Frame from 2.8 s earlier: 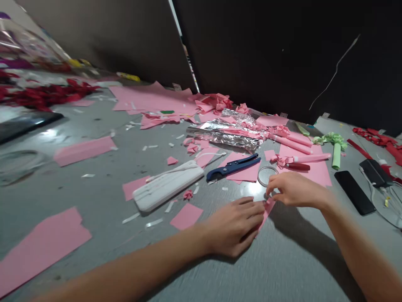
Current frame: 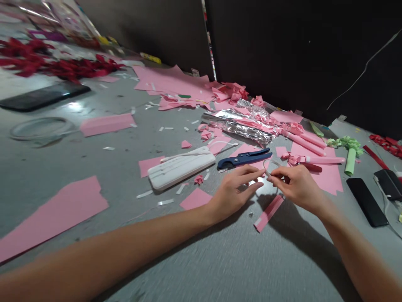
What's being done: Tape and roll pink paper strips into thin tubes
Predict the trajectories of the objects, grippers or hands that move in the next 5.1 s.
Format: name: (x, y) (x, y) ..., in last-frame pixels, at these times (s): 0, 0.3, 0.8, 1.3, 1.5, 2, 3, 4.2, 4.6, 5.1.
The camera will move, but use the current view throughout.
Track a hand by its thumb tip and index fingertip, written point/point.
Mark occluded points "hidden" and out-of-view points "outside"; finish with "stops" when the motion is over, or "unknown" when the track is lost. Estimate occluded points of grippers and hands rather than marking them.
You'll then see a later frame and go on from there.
thin roll of white tape: (274, 173) (273, 170) (268, 168) (272, 169) (271, 168) (282, 160) (277, 166) stops
left hand: (262, 182)/(269, 175) (264, 184)/(267, 179) (261, 178)/(261, 182) (262, 182)/(257, 178) (261, 181)/(254, 176) (246, 160)/(240, 158) (260, 181)/(262, 176) (265, 235)/(279, 223) stops
right hand: (269, 177)/(267, 182) (266, 178)/(265, 182) (265, 180)/(263, 183) (264, 181)/(267, 188) (265, 181)/(267, 190) (275, 174)/(274, 181) (266, 178)/(266, 183) (276, 199)/(285, 201) (276, 199)/(283, 202) (279, 199)/(283, 202)

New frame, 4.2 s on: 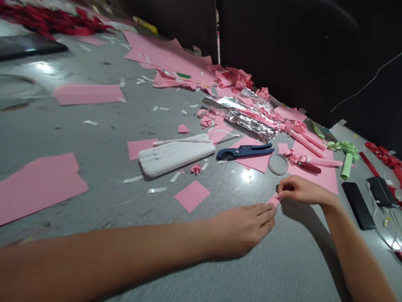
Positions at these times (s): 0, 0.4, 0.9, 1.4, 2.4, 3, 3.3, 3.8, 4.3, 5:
folded pink paper strip: (268, 208) (268, 209) (268, 210) (270, 207) (266, 202) (264, 200) (267, 200) (280, 217) (278, 223) (275, 218)
left hand: (261, 232)/(276, 221) (260, 234)/(276, 223) (259, 233)/(275, 222) (259, 232)/(274, 221) (260, 212)/(271, 219) (250, 166)/(229, 186) (264, 188)/(255, 195) (280, 212)/(266, 224) (269, 204)/(262, 217) (268, 200)/(264, 215)
right hand: (276, 197)/(284, 199) (275, 197)/(282, 200) (277, 197)/(281, 200) (276, 189)/(281, 189) (277, 192)/(276, 194) (267, 198)/(263, 198) (269, 200)/(270, 201) (275, 213)/(280, 223) (270, 215)/(271, 220) (269, 211)/(272, 218)

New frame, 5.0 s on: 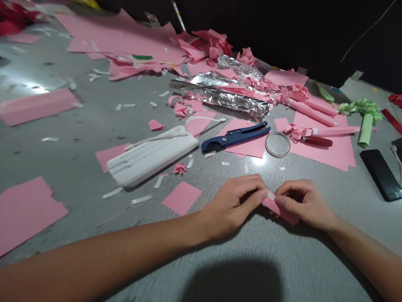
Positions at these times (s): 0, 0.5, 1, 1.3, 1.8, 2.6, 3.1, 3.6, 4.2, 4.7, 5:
folded pink paper strip: (280, 208) (275, 212) (267, 216) (264, 210) (262, 213) (260, 213) (261, 214) (259, 214) (269, 202) (277, 182) (277, 182)
left hand: (267, 191)/(265, 207) (268, 191)/(268, 202) (264, 191)/(267, 196) (267, 194)/(270, 198) (267, 196)/(269, 201) (266, 196)/(269, 201) (265, 196)/(268, 204) (266, 196)/(265, 205) (256, 182)/(257, 187) (250, 165)/(253, 170) (262, 175)/(261, 187)
right hand: (271, 202)/(276, 209) (271, 201)/(276, 211) (269, 201)/(269, 209) (271, 200)/(268, 207) (270, 204)/(267, 210) (270, 205)/(265, 211) (269, 207)/(264, 212) (268, 207)/(264, 213) (275, 191)/(275, 200) (287, 174)/(286, 183) (286, 173)/(285, 182)

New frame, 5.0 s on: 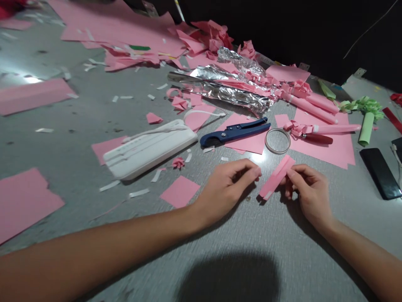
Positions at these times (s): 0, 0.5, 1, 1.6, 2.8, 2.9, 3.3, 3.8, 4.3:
folded pink paper strip: (276, 178) (270, 162) (252, 175) (264, 181) (268, 197) (270, 200) (261, 210) (260, 197) (264, 196)
left hand: (261, 171)/(261, 183) (269, 182)/(266, 186) (272, 187)/(272, 192) (267, 183)/(266, 183) (273, 194)/(264, 206) (271, 197)/(264, 207) (266, 195)/(260, 205) (264, 190)/(260, 201) (263, 189)/(266, 194)
right hand: (286, 169)/(284, 179) (264, 195)/(263, 191) (269, 189)/(272, 193) (280, 180)/(284, 185) (275, 183)/(275, 195) (273, 186)/(276, 200) (264, 195)/(270, 206) (267, 198)/(268, 201) (265, 196)/(269, 202)

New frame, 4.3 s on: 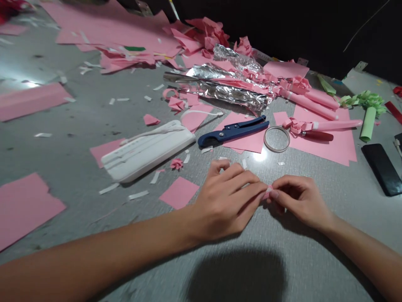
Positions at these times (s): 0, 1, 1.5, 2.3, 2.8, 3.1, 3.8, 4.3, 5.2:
folded pink paper strip: (264, 195) (265, 194) (265, 194) (263, 196) (261, 181) (262, 177) (256, 183) (256, 181) (255, 179)
left hand: (263, 188)/(265, 193) (264, 193)/(267, 195) (263, 193)/(267, 196) (258, 189)/(260, 199) (233, 150)/(230, 157) (232, 171)/(242, 173) (248, 193)/(251, 192) (246, 192)/(251, 189) (248, 181)/(247, 182)
right hand: (264, 195)/(269, 201) (266, 197)/(261, 206) (265, 197)/(261, 205) (266, 195)/(263, 203) (280, 178)/(280, 184) (279, 176)/(280, 182) (268, 192)/(261, 189) (268, 186)/(258, 185) (265, 177)/(258, 178)

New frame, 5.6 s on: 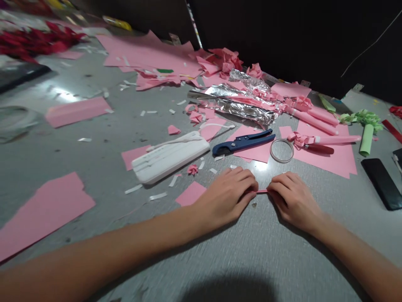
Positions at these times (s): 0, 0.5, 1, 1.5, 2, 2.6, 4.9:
folded pink paper strip: (262, 192) (265, 191) (264, 197) (264, 203) (262, 200) (265, 191) (264, 187)
left hand: (257, 190)/(254, 194) (257, 192)/(251, 198) (261, 198)/(260, 199) (263, 203)/(255, 208) (258, 198)/(250, 206) (256, 187)/(254, 197) (254, 188)/(249, 191)
right hand: (270, 190)/(267, 193) (271, 193)/(265, 193) (272, 199)/(268, 207) (267, 207)/(262, 212) (269, 202)/(263, 210) (275, 194)/(273, 206) unknown

